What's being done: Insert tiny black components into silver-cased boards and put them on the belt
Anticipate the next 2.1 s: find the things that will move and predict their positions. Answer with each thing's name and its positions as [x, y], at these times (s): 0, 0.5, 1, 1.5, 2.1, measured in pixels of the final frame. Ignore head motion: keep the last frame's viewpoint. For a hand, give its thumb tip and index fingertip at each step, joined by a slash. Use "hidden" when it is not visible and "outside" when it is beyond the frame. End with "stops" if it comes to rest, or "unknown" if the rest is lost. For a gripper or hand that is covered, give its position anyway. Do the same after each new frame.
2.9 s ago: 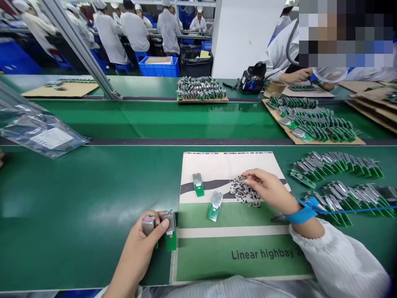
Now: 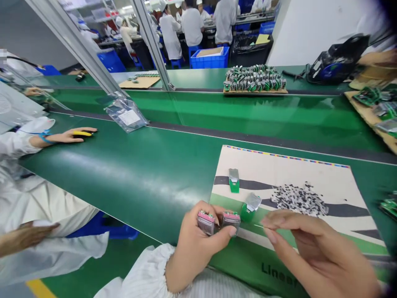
silver-cased green circuit board: [231, 222] [234, 229] stops
silver-cased green circuit board: [207, 222] [209, 237] [212, 238] [214, 240] [223, 257]
tiny thin component strip: [262, 225] [238, 220] [239, 220] hidden hidden
left hand: [233, 229]/[216, 227] [244, 247]/[220, 241] [247, 243]/[222, 239] [247, 243]/[224, 241] [242, 245]/[232, 249]
right hand: [271, 235]/[274, 231] [248, 236]/[245, 235] [251, 242]/[243, 231] [251, 229]/[248, 232] [249, 226]/[253, 226]

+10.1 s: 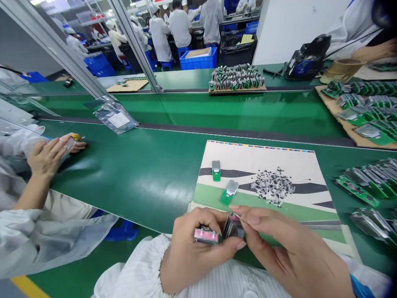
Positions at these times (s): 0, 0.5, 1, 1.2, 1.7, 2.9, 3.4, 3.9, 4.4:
silver-cased green circuit board: [207, 236] [206, 242] [206, 247] [206, 249] [206, 253] [206, 256] [210, 258] [215, 264] [213, 258]
left hand: [240, 243]/[220, 239] [239, 244]/[219, 244] [231, 240]/[216, 245] [232, 241]/[217, 248] [234, 243]/[219, 248] [240, 243]/[217, 252] [240, 246]/[218, 252] [238, 241]/[224, 255] [238, 240]/[223, 254]
right hand: [247, 243]/[239, 228] [247, 239]/[243, 237] [254, 241]/[240, 237] [253, 250]/[237, 242] [252, 251]/[244, 241] [247, 239]/[255, 253] [248, 229]/[263, 230] [247, 220]/[256, 228] [246, 222]/[254, 230]

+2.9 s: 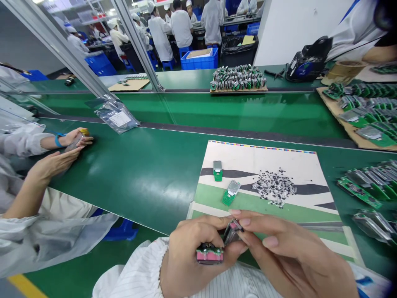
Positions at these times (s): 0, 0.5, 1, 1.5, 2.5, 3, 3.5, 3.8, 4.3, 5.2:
silver-cased green circuit board: [233, 232] [235, 232] [233, 231] [232, 229] [239, 234] outside outside stops
silver-cased green circuit board: [210, 255] [214, 258] [218, 263] [216, 257] [220, 266] [209, 218] [203, 193] [216, 196] [203, 202] [205, 203]
left hand: [243, 243]/[221, 251] [244, 246]/[222, 252] [241, 241]/[228, 255] [242, 239]/[227, 253] [242, 255]/[237, 263] unknown
right hand: [251, 238]/[261, 253] [252, 228]/[268, 229] [251, 219]/[261, 227] [250, 222]/[259, 230] [249, 236]/[249, 233] outside outside [294, 202]/[293, 204] [281, 199]/[281, 205] [290, 195]/[281, 198]

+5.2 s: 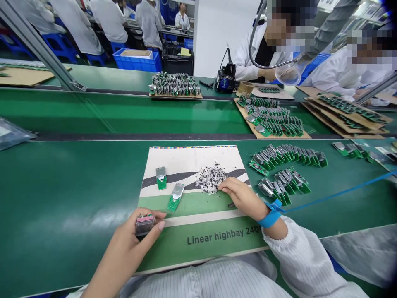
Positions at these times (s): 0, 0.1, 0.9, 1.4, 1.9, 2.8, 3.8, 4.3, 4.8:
silver-cased green circuit board: [145, 225] [145, 225] [158, 235] [160, 241] [172, 255] [142, 288] [136, 288] [143, 284] [165, 259]
tiny thin component strip: [218, 190] [219, 190] [217, 214] [213, 234] [201, 246] [148, 268] hidden hidden hidden
left hand: [164, 221]/[157, 224] [164, 221]/[159, 222] [165, 231]/[180, 220] [169, 243]/[183, 228] [181, 266]/[197, 235] [169, 296]/[185, 254] [172, 278]/[183, 262] [175, 277]/[185, 262] [177, 262]/[179, 214]
right hand: [223, 187]/[218, 191] [224, 187]/[220, 192] [222, 215]/[216, 217] [222, 234]/[219, 223] [219, 239]/[206, 255] [168, 276]/outside [177, 264]/[164, 267] [175, 255]/[171, 258] [177, 258]/[179, 232]

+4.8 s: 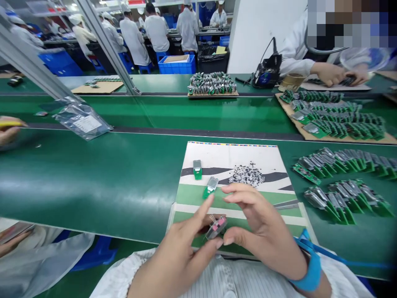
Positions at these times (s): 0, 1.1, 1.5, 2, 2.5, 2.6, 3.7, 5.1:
silver-cased green circuit board: [216, 228] [393, 190] [395, 193] stops
silver-cased green circuit board: [197, 169] [191, 168] [208, 199] [207, 207] [216, 216] [220, 219] [247, 240] [243, 238]
tiny thin component strip: hidden hidden hidden [254, 193] [264, 203] [265, 208] [253, 225] hidden
left hand: [217, 238]/[220, 198] [197, 172]/[192, 160] [217, 205]/[212, 185] [216, 212]/[212, 193] [223, 224]/[222, 199] [228, 225]/[226, 200] [253, 252]/[259, 239] [249, 254]/[253, 239]
right hand: [222, 232]/[224, 211] [388, 173]/[386, 176] [250, 192]/[252, 194] [256, 191]/[256, 196] [270, 203]/[269, 205] [272, 207]/[271, 211] [265, 230]/[272, 240] [264, 229]/[264, 237]

